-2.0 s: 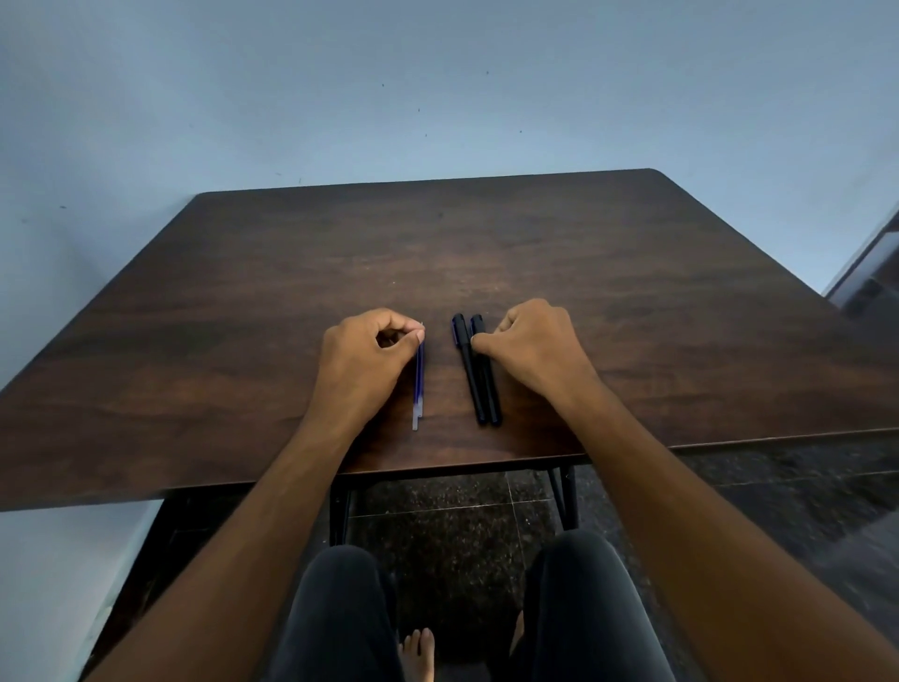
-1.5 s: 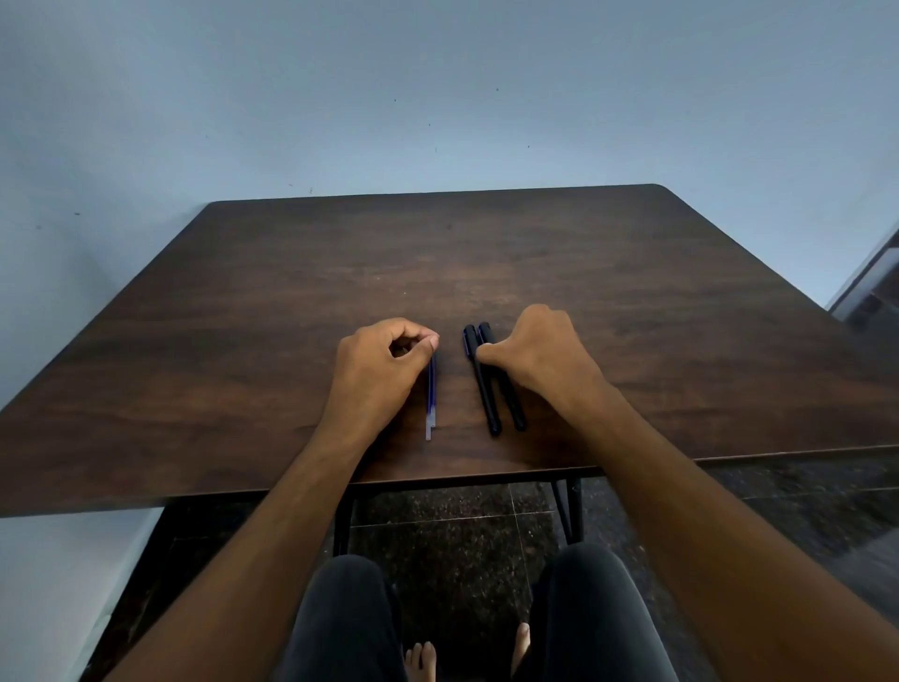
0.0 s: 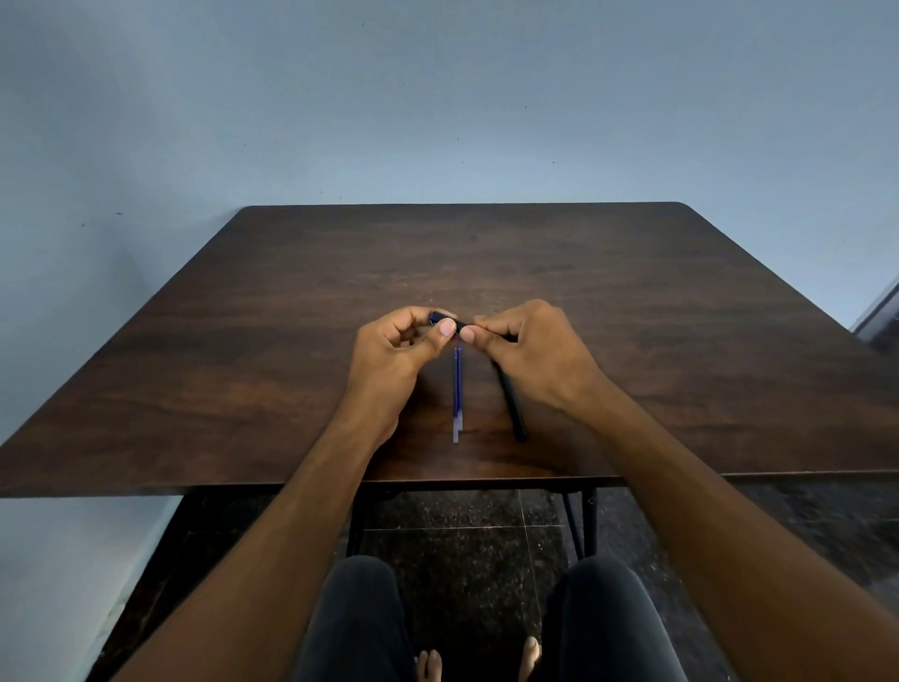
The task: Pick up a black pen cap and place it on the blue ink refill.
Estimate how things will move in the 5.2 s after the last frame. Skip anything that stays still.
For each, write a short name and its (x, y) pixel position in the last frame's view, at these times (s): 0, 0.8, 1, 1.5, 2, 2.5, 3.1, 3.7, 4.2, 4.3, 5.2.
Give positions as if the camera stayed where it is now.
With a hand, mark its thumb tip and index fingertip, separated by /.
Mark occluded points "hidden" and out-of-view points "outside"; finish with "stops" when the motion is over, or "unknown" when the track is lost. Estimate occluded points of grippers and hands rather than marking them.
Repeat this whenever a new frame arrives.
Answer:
black pen barrel: (506, 337) (513, 348) (510, 356) (499, 358) (489, 351) (492, 353) (489, 355) (490, 360) (491, 361) (490, 361) (497, 384)
black pen cap: (444, 321) (409, 351) (410, 353) hidden hidden hidden hidden hidden hidden hidden (402, 355)
black and blue pen tip section: hidden (469, 326) (468, 326) (458, 311) (444, 311) (446, 305) (443, 308) (444, 306) (444, 308) (443, 309) (380, 302)
left hand: (447, 327)/(453, 323) (417, 334)/(406, 339) (420, 337)/(409, 348) (450, 321)/(467, 302) (454, 306)/(446, 312) (446, 313)/(453, 293) (445, 308)/(450, 293) (438, 309)/(451, 291) (437, 305)/(451, 291) (436, 310)/(450, 293) (383, 282)/(379, 299)
right hand: (461, 327)/(460, 344) (497, 348)/(481, 346) (492, 350)/(478, 341) (484, 331)/(476, 363) (468, 334)/(461, 357) (471, 330)/(460, 354) (468, 333)/(458, 353) (471, 332)/(460, 353) (473, 336)/(454, 317) (473, 336)/(456, 318) (476, 355)/(462, 342)

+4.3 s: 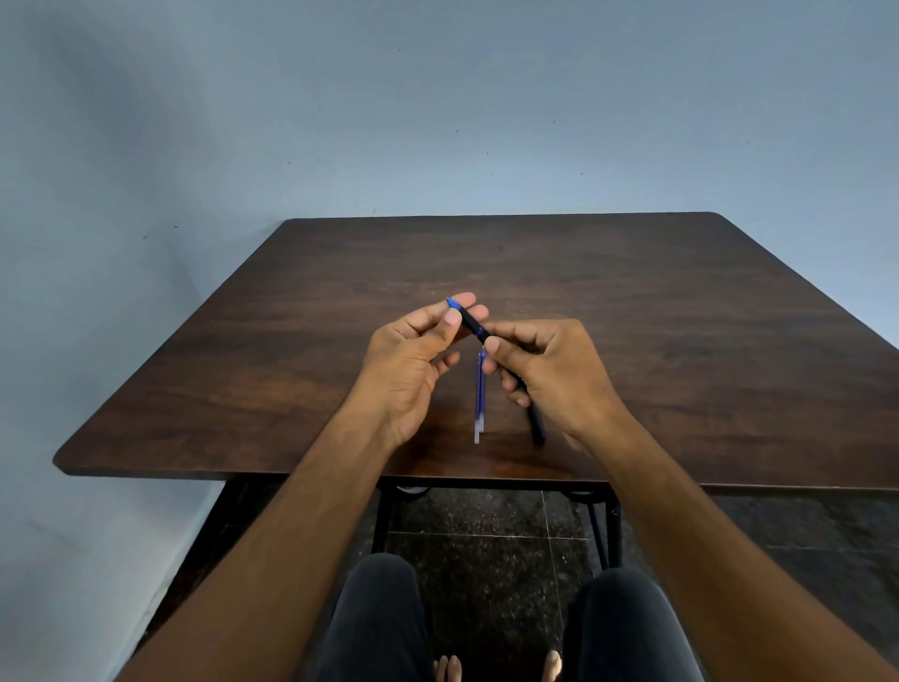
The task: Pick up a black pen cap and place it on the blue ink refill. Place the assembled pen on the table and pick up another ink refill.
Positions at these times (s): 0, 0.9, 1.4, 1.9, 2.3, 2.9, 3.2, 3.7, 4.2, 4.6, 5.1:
black pen barrel: (508, 366) (515, 388) (509, 398) (494, 394) (483, 378) (502, 363) (526, 354) (572, 372) (567, 369) (526, 353) (439, 353)
black and blue pen tip section: (465, 315) (407, 308) (420, 399) (423, 400) hidden hidden hidden (428, 400) stops
blue ink refill: hidden (469, 337) (473, 340) (492, 327) (517, 318) (592, 292) (629, 317) (641, 390) stops
left hand: (458, 316)/(472, 300) (410, 290)/(406, 305) (447, 394)/(410, 392) (448, 381)/(409, 383) (507, 365)/(490, 351) (515, 371)/(515, 342) (543, 358)/(541, 334) (581, 373)/(582, 356) (578, 370)/(579, 351) (541, 355)/(538, 335) (451, 352)/(447, 330)
right hand: (493, 342)/(478, 325) (496, 359)/(483, 347) (485, 359)/(480, 351) (487, 351)/(496, 344) (500, 340)/(510, 336) (594, 276)/(598, 289) (629, 286)/(629, 299) (625, 368)/(638, 379) (604, 368)/(629, 371) (616, 366)/(643, 377) (519, 355)/(537, 362)

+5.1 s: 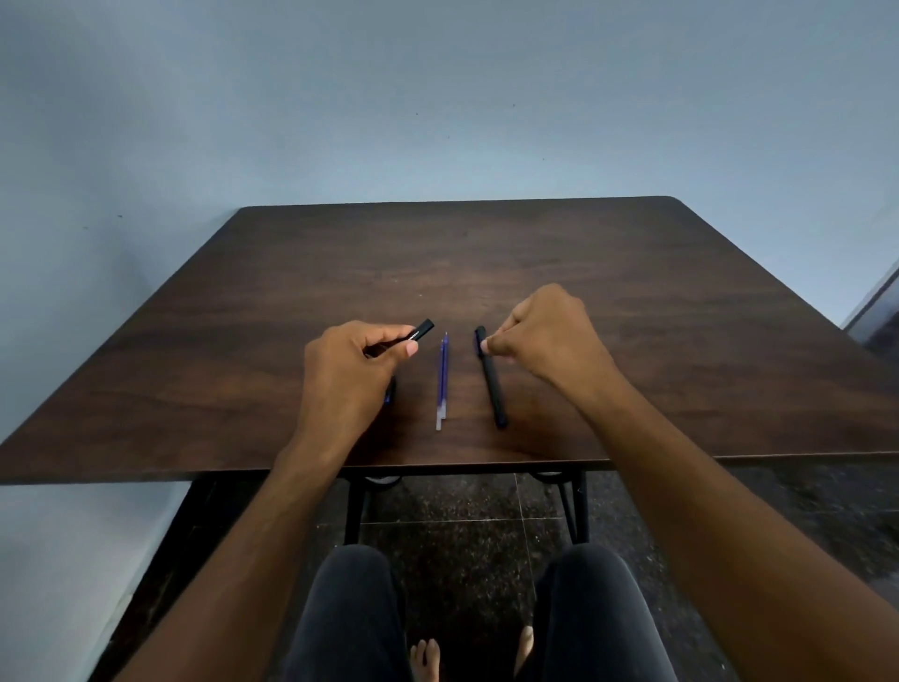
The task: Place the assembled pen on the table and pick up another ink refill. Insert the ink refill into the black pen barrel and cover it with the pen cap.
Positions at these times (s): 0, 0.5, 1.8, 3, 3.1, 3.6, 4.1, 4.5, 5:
black pen barrel: (399, 342) (387, 351) (391, 360) (389, 358) (387, 356) (378, 354) (364, 352) stops
black and blue pen tip section: (389, 392) (389, 392) (389, 392) (389, 392) (389, 392) (389, 392) (389, 392) (389, 390) (417, 357)
blue ink refill: (445, 374) (445, 374) (449, 336) (424, 309) (414, 317) (399, 324) (383, 324) (386, 321) (390, 326)
left hand: (411, 340)/(407, 318) (399, 350)/(393, 328) (403, 362)/(400, 339) (397, 356)/(392, 336) (395, 355)/(391, 335) (387, 352)/(382, 333) (376, 352)/(371, 332) (374, 354)/(370, 334) (380, 358)/(375, 339)
right hand: (480, 341)/(498, 347) (441, 352)/(460, 345) (442, 313)/(462, 325) (435, 309)/(440, 320) (428, 318)/(431, 328) (428, 300)/(431, 310) (409, 302)/(417, 317) (380, 375)/(415, 374) (415, 364)/(421, 379)

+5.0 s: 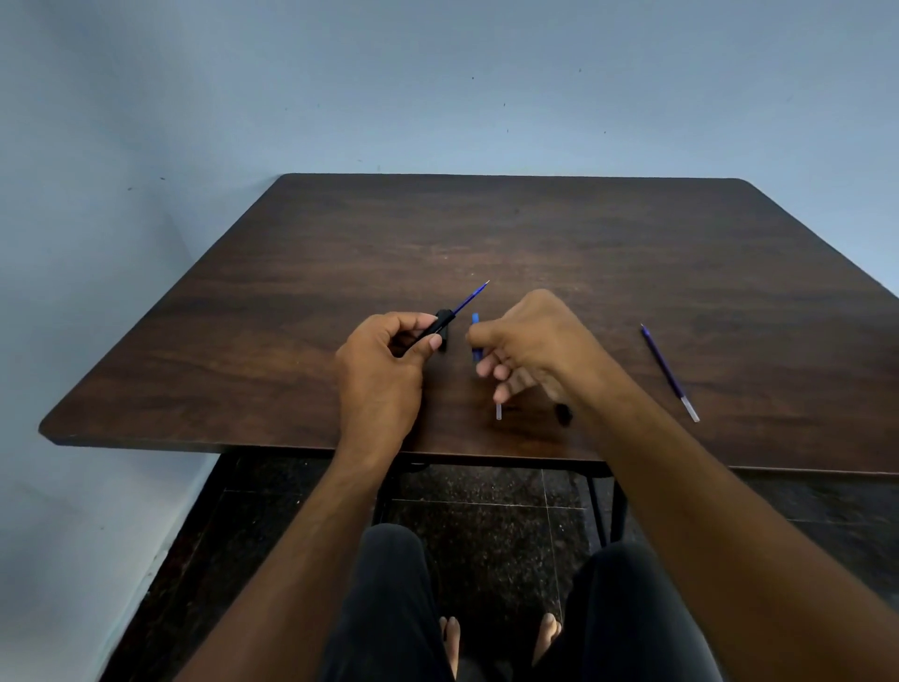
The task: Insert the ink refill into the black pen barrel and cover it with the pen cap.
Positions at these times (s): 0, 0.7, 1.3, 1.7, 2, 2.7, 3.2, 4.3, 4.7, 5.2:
black and blue pen tip section: (476, 339) (530, 267) (508, 279) (494, 290) (484, 295) stops
right hand: (474, 346)/(481, 362) (516, 276)/(507, 280) (496, 291)/(489, 298) (482, 304)/(477, 310) (471, 308)/(466, 314) (455, 287)/(474, 325) (456, 301)/(464, 315) (464, 312)/(462, 312) (469, 305)/(468, 311) (462, 297)/(471, 313)

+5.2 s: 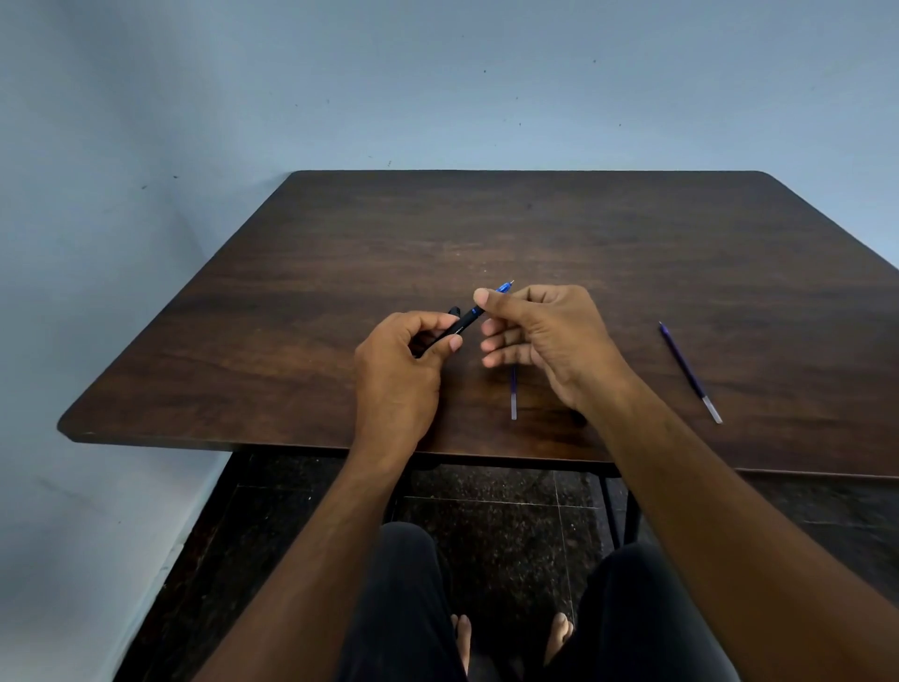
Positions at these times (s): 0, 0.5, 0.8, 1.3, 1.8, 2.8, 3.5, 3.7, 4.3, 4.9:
black pen barrel: (445, 335) (445, 335) (445, 335) (444, 335) (442, 335) (416, 325) (430, 328) (431, 330) (438, 330) (423, 333)
black pen cap: (455, 314) (455, 314) (455, 314) (455, 314) (455, 314) (451, 322) (527, 264) (529, 256) (491, 286) (476, 291)
black and blue pen tip section: (493, 298) (492, 300) (493, 298) (492, 298) (487, 296) (449, 278) (475, 289) (477, 293) hidden hidden
left hand: (455, 337)/(452, 316) (454, 338)/(452, 316) (454, 339)/(449, 317) (453, 338)/(450, 316) (453, 340)/(449, 322) (430, 327)/(421, 308) (446, 327)/(440, 310) (445, 329)/(441, 311) (452, 331)/(446, 313) (439, 332)/(437, 319)
right hand: (476, 298)/(485, 314) (477, 299)/(484, 312) (476, 305)/(482, 312) (477, 309)/(476, 305) (479, 306)/(474, 303) (429, 322)/(462, 317) (512, 261)/(521, 271) (518, 249)/(523, 258) (477, 290)/(485, 291) (461, 297)/(465, 304)

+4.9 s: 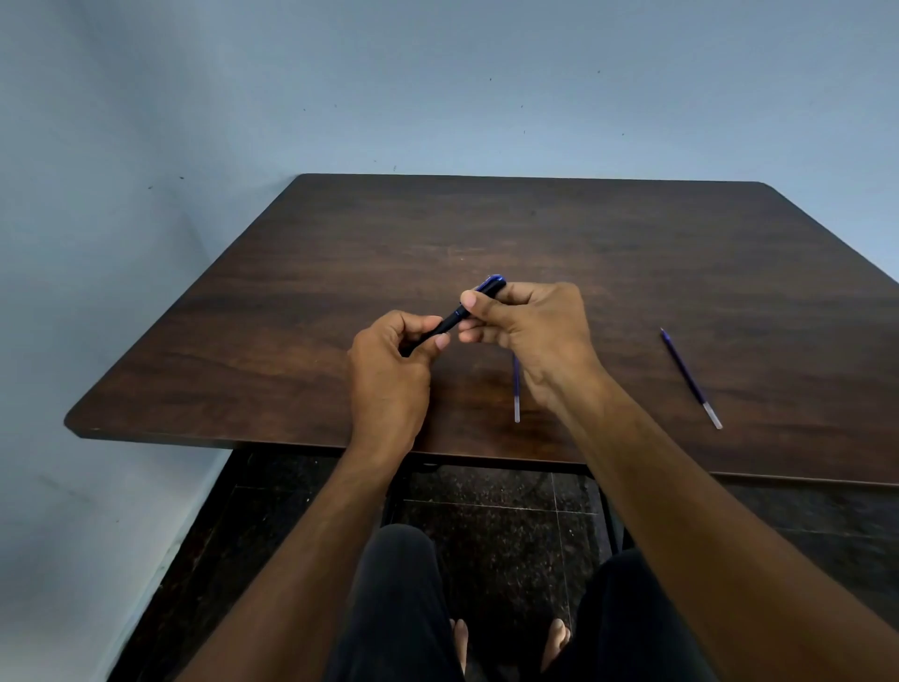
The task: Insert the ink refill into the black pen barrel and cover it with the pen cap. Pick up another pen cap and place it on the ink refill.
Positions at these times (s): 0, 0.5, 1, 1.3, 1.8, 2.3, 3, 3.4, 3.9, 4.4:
black pen barrel: (428, 335) (434, 333) (401, 374) stops
black pen cap: (482, 294) (457, 295) (401, 331) (401, 330) (412, 327) stops
black pen with blue tip: (572, 372) (572, 372) (572, 372) (572, 372) (597, 387) (637, 366) (622, 337) (619, 337) (647, 332) (718, 343)
black pen cap: hidden hidden hidden hidden (560, 330) (550, 303) (514, 316) (515, 317) (517, 309) (565, 343)
left hand: (444, 334)/(442, 321) (450, 319)/(437, 335) (413, 337)/(400, 370) (415, 339)/(390, 360) (445, 324)/(426, 345) (527, 318)/(519, 331) (507, 314)/(516, 313) (509, 314)/(519, 313) (508, 305)/(517, 302) (579, 316)/(559, 328)
right hand: (466, 300)/(470, 308) (470, 297)/(481, 295) (497, 300)/(500, 304) (521, 298)/(523, 304) (539, 339)/(583, 347) (557, 329)/(575, 341) (535, 325)/(528, 319) (533, 324)/(532, 308) (565, 335)/(554, 317) (628, 337)/(614, 348)

